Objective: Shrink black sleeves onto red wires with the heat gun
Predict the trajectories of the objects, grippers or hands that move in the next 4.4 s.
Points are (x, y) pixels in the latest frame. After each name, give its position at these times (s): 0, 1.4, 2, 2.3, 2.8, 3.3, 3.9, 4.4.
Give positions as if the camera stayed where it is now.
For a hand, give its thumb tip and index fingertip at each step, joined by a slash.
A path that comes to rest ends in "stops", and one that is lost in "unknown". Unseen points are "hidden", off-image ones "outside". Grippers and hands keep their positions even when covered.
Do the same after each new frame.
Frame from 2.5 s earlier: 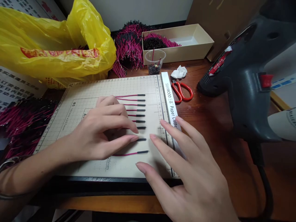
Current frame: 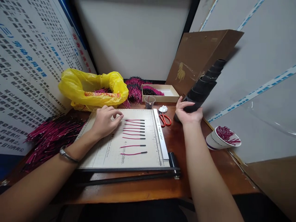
dark grey heat gun: (197, 97) (181, 66) (180, 67) (183, 66) (181, 67) (179, 68) stops
left hand: (122, 116)/(121, 118) (123, 117)/(120, 119) (123, 115)/(119, 120) (127, 113)/(116, 120) (124, 115)/(112, 120) (118, 112)/(107, 118) stops
right hand: (204, 93)/(184, 93) (191, 55)/(188, 38) (178, 64)/(176, 44) (177, 63)/(171, 49) (172, 62)/(169, 53) (173, 67)/(172, 50) (176, 66)/(173, 47) (182, 62)/(169, 54)

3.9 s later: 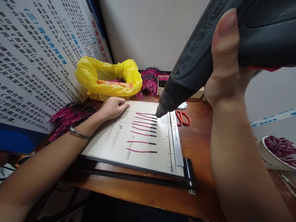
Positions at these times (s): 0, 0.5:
right hand: (226, 19)/outside (235, 17)/(211, 6)

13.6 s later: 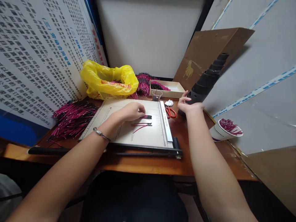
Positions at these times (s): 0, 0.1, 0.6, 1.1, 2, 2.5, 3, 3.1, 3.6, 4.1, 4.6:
dark grey heat gun: (201, 89) (203, 92) (196, 99) stops
small bunch of red wires with black sleeves: (143, 120) (144, 121) (146, 124) (144, 127) stops
left hand: (144, 114)/(144, 116) (143, 117)/(144, 119) (144, 126)/(144, 127) (144, 127)/(144, 128) (141, 129)/(144, 126) (141, 125)/(143, 123) (141, 126)/(142, 124) (141, 127)/(143, 126) (142, 126)/(142, 126) (142, 124)/(141, 124) (141, 124)/(141, 124)
right hand: (201, 89)/(189, 89) (201, 91)/(188, 90) (157, 130)/(162, 125) (155, 134)/(158, 127) (153, 135)/(156, 129) (153, 135)/(156, 128) stops

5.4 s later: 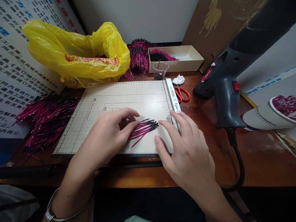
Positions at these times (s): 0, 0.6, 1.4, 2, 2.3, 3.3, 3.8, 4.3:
left hand: (138, 119)/(139, 120) (140, 122)/(141, 116) (137, 125)/(140, 121) (141, 126)/(141, 121) (139, 125)/(142, 119) (140, 122)/(142, 121) (143, 125)/(142, 121) (137, 128)/(140, 130)

